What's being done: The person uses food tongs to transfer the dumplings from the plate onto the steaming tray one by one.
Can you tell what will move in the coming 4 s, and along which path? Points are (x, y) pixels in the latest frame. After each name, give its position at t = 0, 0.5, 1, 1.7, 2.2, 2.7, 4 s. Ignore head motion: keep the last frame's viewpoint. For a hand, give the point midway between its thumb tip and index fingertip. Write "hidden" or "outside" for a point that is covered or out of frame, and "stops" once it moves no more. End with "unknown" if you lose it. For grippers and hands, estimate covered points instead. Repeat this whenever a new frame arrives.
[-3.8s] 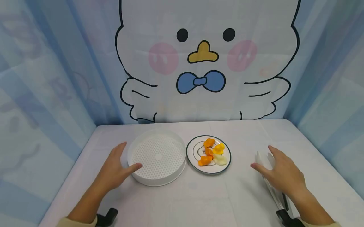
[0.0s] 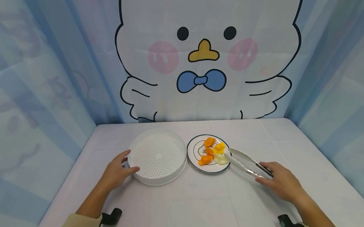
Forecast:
metal food tongs: (252, 167) (247, 167) (244, 168) (242, 166) (242, 165) (242, 163) (188, 151)
pale cream dumpling: (221, 160) (221, 160) (221, 160) (221, 160) (220, 159) (219, 156) (166, 148)
right hand: (258, 169) (254, 170) (252, 171) (251, 170) (250, 169) (251, 167) (196, 153)

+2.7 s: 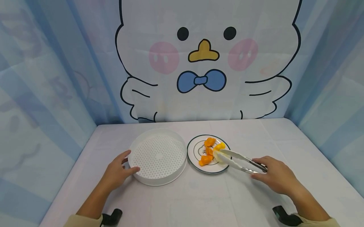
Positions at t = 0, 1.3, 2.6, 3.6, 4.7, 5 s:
metal food tongs: (242, 163) (188, 151) (181, 149) (224, 153) (230, 158) (230, 154)
pale cream dumpling: (220, 156) (166, 148) (158, 154) stops
right hand: (251, 167) (197, 153) (189, 151) (231, 155) (237, 161) (236, 158)

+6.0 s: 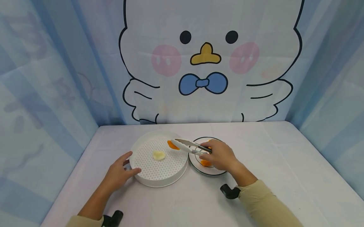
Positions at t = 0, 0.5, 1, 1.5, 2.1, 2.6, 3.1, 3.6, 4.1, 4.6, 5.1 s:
metal food tongs: (195, 148) (187, 149) (184, 149) (190, 146) (213, 155) (225, 161) (229, 165) (231, 166) (231, 166) (233, 165) (230, 167)
orange dumpling: (173, 145) (166, 147) stops
right hand: (201, 150) (193, 151) (191, 151) (197, 150) (221, 157) (233, 164) (236, 168) (238, 169) (238, 169) (240, 167) (236, 169)

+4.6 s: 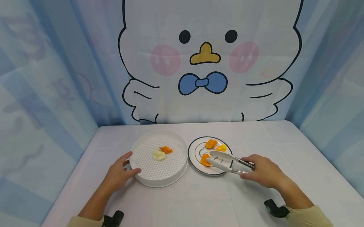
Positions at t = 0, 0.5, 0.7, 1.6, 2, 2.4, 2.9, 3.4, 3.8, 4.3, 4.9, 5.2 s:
metal food tongs: (233, 165) (230, 166) (228, 165) (225, 157) (211, 154) (194, 154) (188, 151) (187, 148) (202, 145) (226, 150) (240, 154) (241, 154)
orange dumpling: (206, 160) (205, 160) (204, 159) (199, 151) (184, 150) (170, 152) (165, 149) (169, 154) stops
right hand: (240, 167) (236, 169) (234, 168) (233, 159) (219, 157) (203, 156) (195, 153) (194, 151) (210, 149) (233, 153) (248, 158) (249, 158)

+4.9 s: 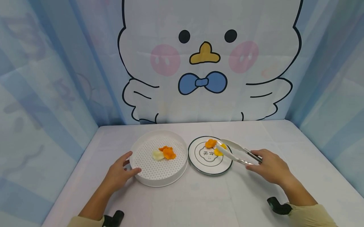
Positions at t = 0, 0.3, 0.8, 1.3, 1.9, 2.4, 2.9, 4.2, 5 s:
metal food tongs: (239, 154) (240, 154) (239, 155) (239, 156) (216, 154) (191, 158) (182, 161) (233, 156) (227, 152)
yellow dumpling: (220, 150) (220, 150) (219, 150) (218, 151) (193, 149) (169, 156) (161, 161) (163, 164) (163, 164)
right hand: (248, 158) (249, 158) (248, 159) (246, 160) (223, 157) (199, 159) (190, 162) (240, 160) (234, 156)

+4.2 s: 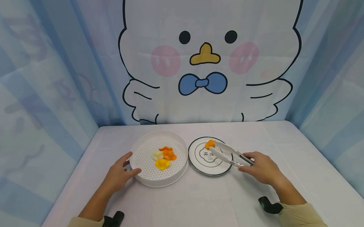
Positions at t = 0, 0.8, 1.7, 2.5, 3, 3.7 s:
metal food tongs: (233, 156) (227, 152) (207, 152) (193, 160) (207, 153) (227, 156)
orange dumpling: (210, 144) (210, 144) (186, 146) (175, 156) (177, 162) (177, 162)
right hand: (240, 161) (234, 156) (215, 155) (202, 161) (215, 156) (234, 160)

